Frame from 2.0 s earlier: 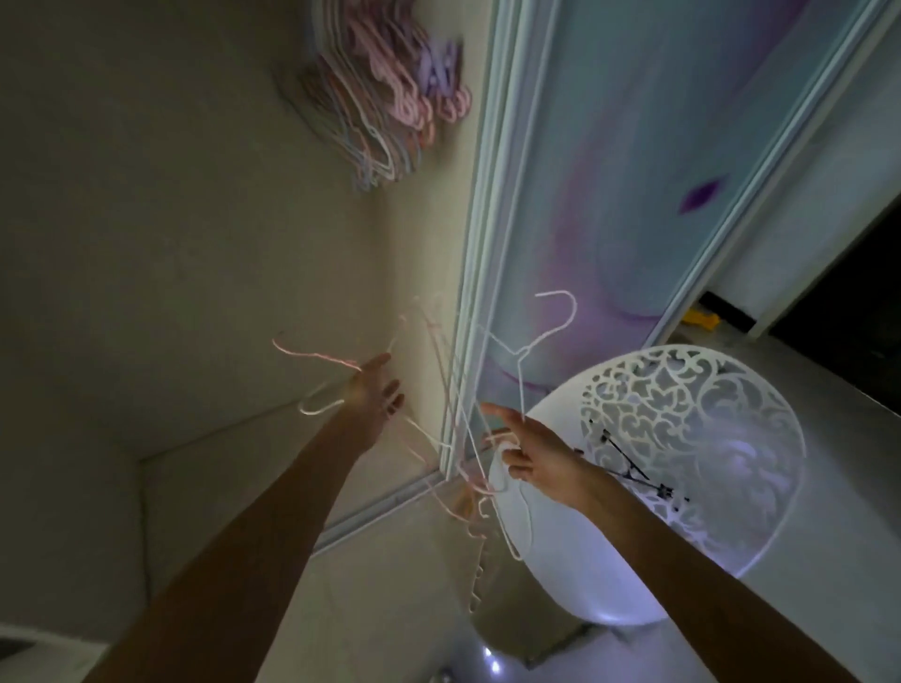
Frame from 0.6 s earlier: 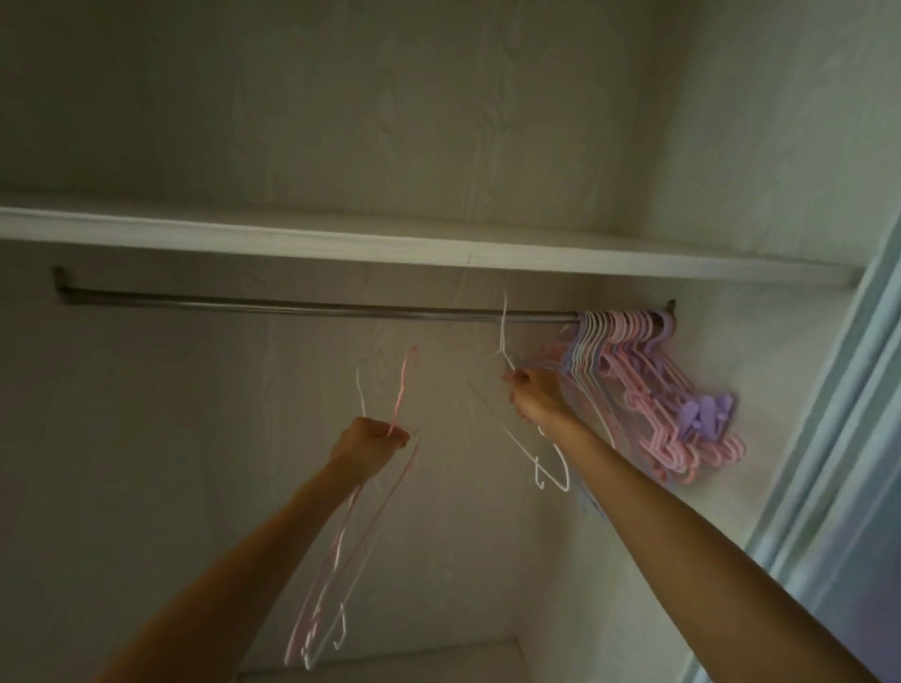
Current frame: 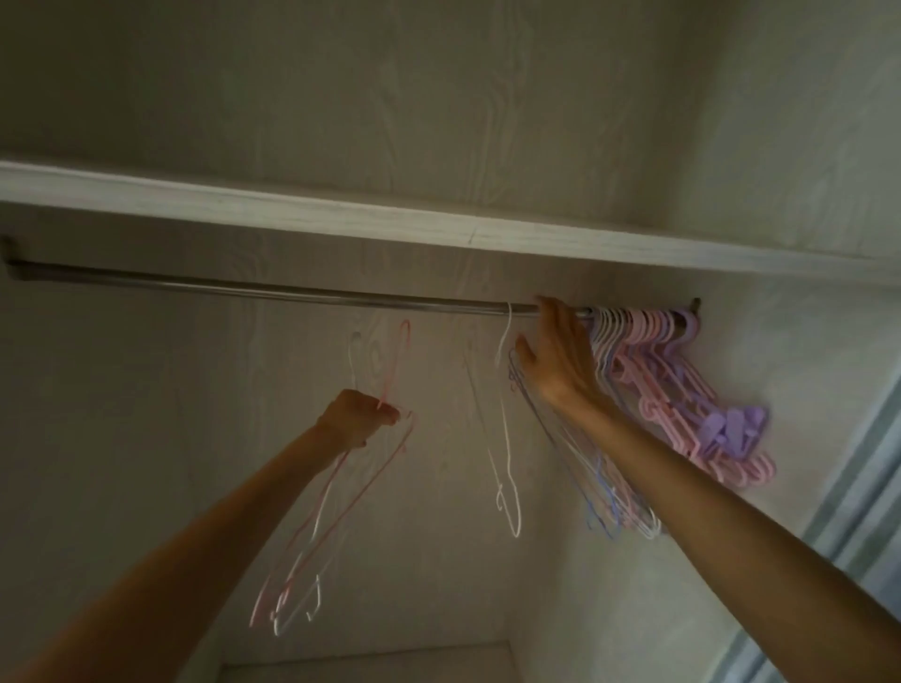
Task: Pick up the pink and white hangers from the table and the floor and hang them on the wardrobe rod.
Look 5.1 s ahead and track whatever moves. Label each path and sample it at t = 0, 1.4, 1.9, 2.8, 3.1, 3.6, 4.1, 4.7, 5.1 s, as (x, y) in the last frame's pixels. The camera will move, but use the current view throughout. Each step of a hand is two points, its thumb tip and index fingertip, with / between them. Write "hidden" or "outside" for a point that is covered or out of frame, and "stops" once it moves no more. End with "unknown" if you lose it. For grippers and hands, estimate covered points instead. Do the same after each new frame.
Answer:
pink wire hanger: (345, 493) (370, 551) (390, 587) (421, 507) (401, 483) (380, 504) (385, 504) (494, 445) (461, 412)
white wire hanger: (327, 500) (362, 542) (366, 558) (360, 555) (351, 550) (326, 571) (298, 641) (314, 537) (357, 481)
left hand: (395, 416)/(389, 420) (409, 462)/(406, 458) (379, 465)/(384, 468) (303, 513)/(317, 499) (281, 516)/(283, 500) (272, 514)/(281, 508) (285, 540)/(301, 540) (325, 434)/(331, 433) (355, 384)/(364, 383)
right hand: (523, 331)/(543, 294) (416, 490)/(412, 496) (388, 545)/(384, 544) (456, 495)/(447, 502) (452, 482)/(441, 489) (422, 487)/(411, 494) (433, 480)/(426, 486) (494, 417)/(483, 418) (485, 391)/(473, 391)

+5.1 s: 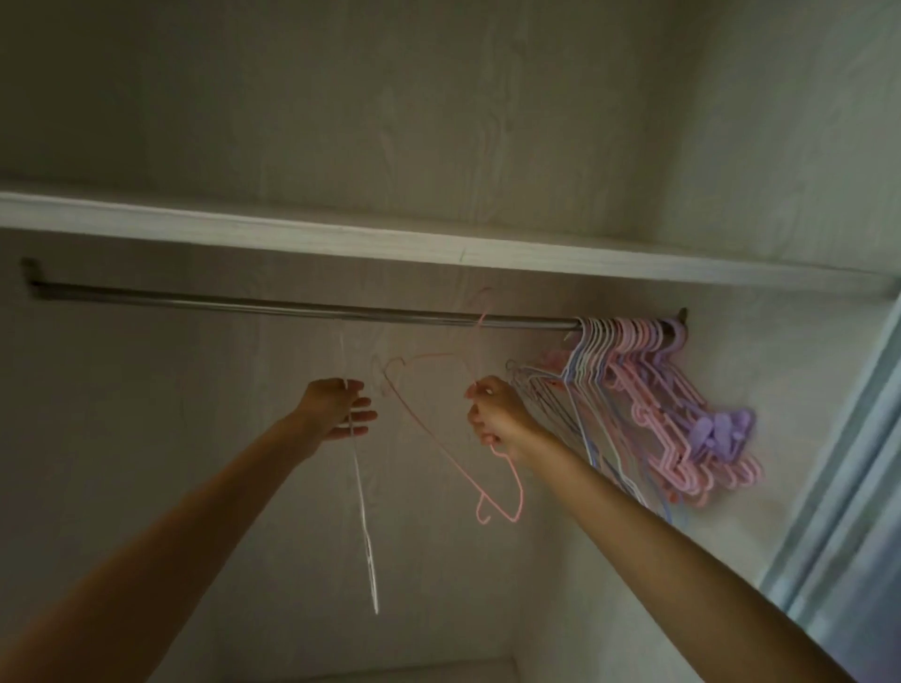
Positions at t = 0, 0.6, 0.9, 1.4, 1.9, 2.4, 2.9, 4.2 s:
pink wire hanger: (458, 418) (446, 427) (434, 419) (568, 427) (578, 429) stops
white wire hanger: (359, 486) (344, 480) (339, 475) (364, 481) (404, 475) (525, 467) (514, 442) (565, 435)
left hand: (356, 393)/(365, 392) (355, 386)/(365, 384) (355, 388)/(364, 388) (384, 386)/(391, 391) (450, 395)/(448, 396) (523, 383)/(523, 376) (439, 369)/(443, 309) (450, 370)/(449, 303)
right hand: (481, 398)/(469, 398) (463, 329)/(481, 297) (473, 333)/(469, 309) (564, 339)/(563, 309) (503, 386)/(504, 383) (499, 422)/(504, 429) (511, 401)/(500, 407) (565, 350)/(568, 313)

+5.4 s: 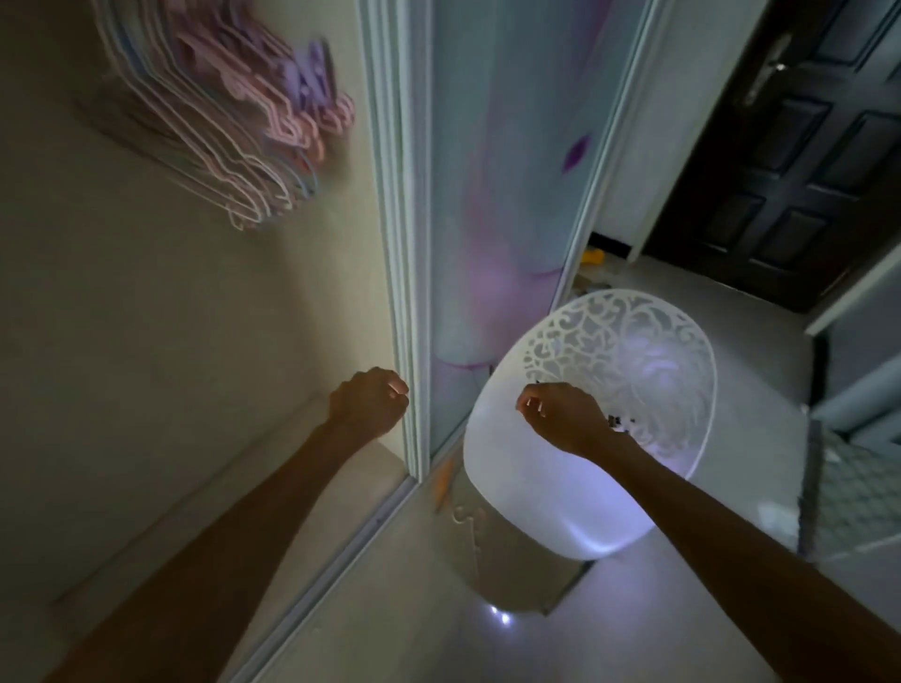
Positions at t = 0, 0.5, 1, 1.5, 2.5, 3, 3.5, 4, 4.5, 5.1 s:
pink plastic hanger: (474, 535) (474, 535) (474, 535) (482, 541) (425, 530) (275, 333) (67, 72) (96, 89) (108, 95) (172, 117)
left hand: (401, 395)/(410, 392) (458, 503)/(466, 506) (454, 548)/(459, 550) (472, 554)/(476, 557) (440, 514)/(436, 523) (286, 285)/(293, 304) outside outside outside outside
right hand: (525, 403)/(520, 406) (532, 520)/(529, 526) (498, 576)/(493, 571) (488, 556)/(487, 558) (438, 532)/(444, 542) (329, 317)/(341, 347) (140, 73)/(153, 114) (122, 79)/(146, 113) outside (81, 12)/outside

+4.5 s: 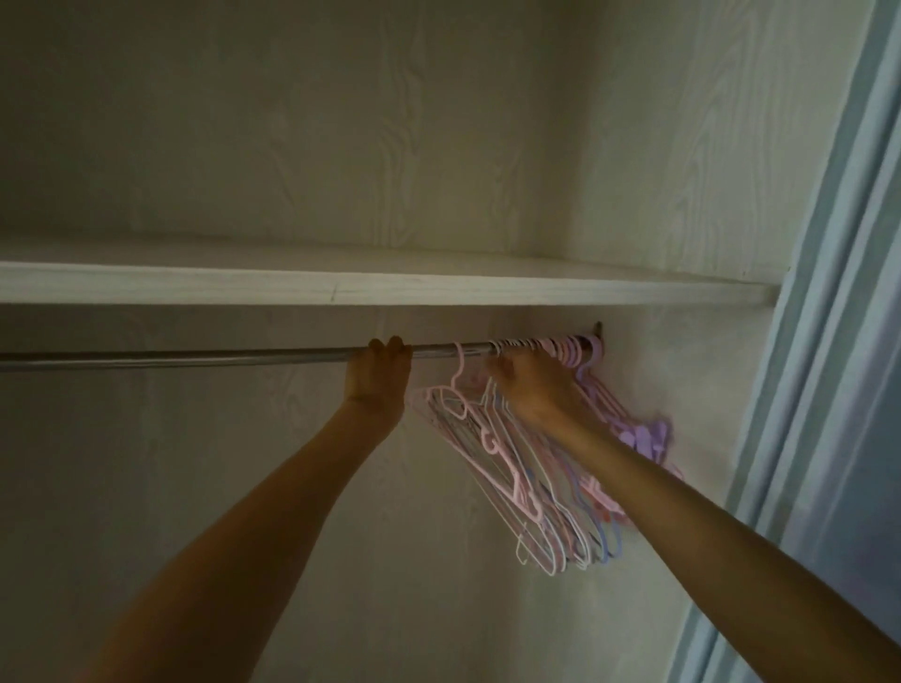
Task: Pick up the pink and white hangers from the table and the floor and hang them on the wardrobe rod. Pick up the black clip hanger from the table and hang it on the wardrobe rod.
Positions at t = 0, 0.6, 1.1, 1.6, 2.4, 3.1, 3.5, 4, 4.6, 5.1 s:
pink plastic hanger: (481, 444) (502, 439) (503, 442) (503, 442) hidden hidden hidden hidden hidden hidden
left hand: (387, 389)/(400, 348) (382, 384)/(400, 348) (386, 412)/(401, 343) (595, 650)/(600, 615) outside outside outside outside outside outside
right hand: (489, 355)/(502, 379) (484, 373)/(480, 338) (507, 389)/(501, 346) outside outside outside outside outside outside outside

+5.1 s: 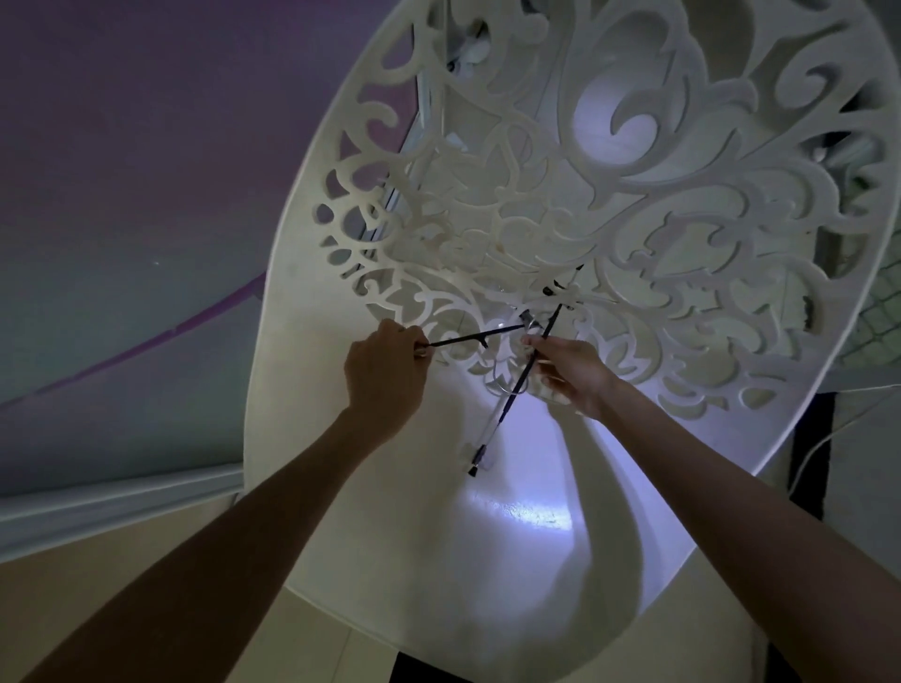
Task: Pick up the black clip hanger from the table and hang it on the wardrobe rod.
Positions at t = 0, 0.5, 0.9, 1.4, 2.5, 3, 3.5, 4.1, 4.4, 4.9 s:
black clip hanger: (476, 337) (487, 339) (489, 367) (474, 346) (481, 374) (480, 360) (485, 373) (464, 346) (477, 350) (479, 356)
black clip hanger: (522, 376) (524, 372) (505, 394) (498, 376) (506, 431) (516, 415) (505, 439) (493, 409) (509, 402) (508, 424)
left hand: (426, 338)/(417, 338) (443, 361)/(438, 371) (451, 391)/(456, 389) (434, 366)/(453, 344) (451, 398)/(448, 403) (440, 366)/(438, 375) (509, 357)/(490, 365) (500, 321)/(484, 303) (504, 336)/(499, 342) (495, 353)/(493, 350)
right hand: (530, 343)/(521, 348) (531, 343)/(538, 354) (510, 370)/(519, 379) (514, 360)/(515, 362) (513, 418)/(513, 399) (532, 396)/(553, 399) (526, 430)/(525, 438) (518, 394)/(509, 395) (531, 391)/(536, 386) (531, 408)/(528, 408)

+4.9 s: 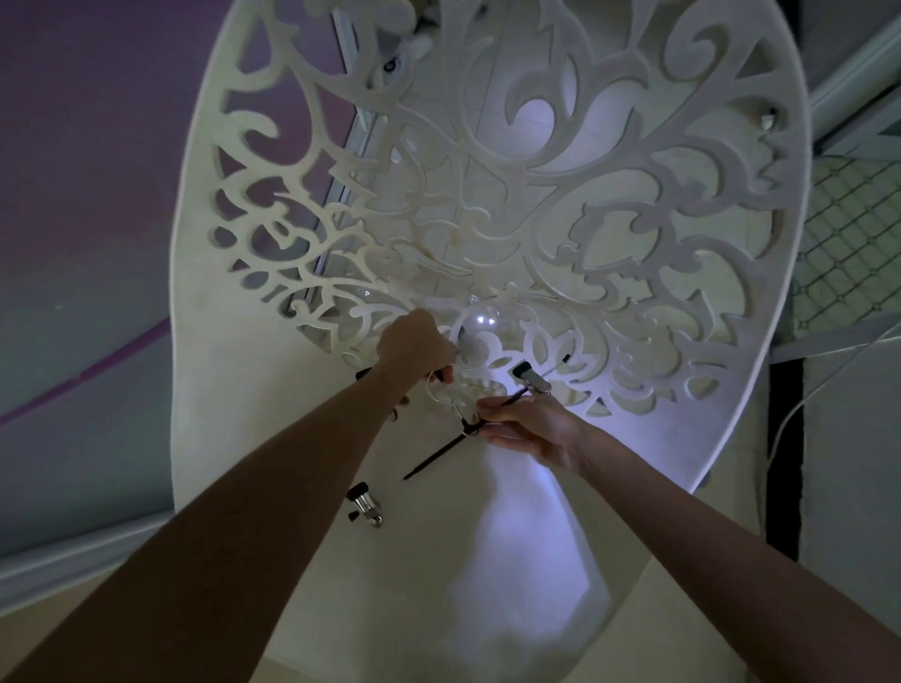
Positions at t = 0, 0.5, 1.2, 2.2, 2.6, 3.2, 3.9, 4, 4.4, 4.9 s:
black clip hanger: (422, 369) (426, 358) (423, 385) (506, 386) (514, 395) (540, 414) (534, 543) (531, 583) outside hidden
black clip hanger: (462, 437) (462, 430) (448, 452) (465, 416) (445, 416) (460, 442) (456, 540) (439, 581) outside hidden
left hand: (439, 363)/(437, 361) (451, 334)/(427, 321) (447, 384)/(450, 396) (456, 410)/(466, 427) (449, 408)/(453, 427) (471, 421)/(478, 426) (459, 550)/(459, 546) (449, 586)/(446, 581) outside unknown
right hand: (481, 418)/(482, 417) (481, 412)/(471, 409) (485, 322)/(483, 330) (469, 344)/(468, 364) (481, 343)/(479, 369) (490, 355)/(493, 371) (494, 485)/(499, 491) (485, 515)/(489, 524) outside unknown

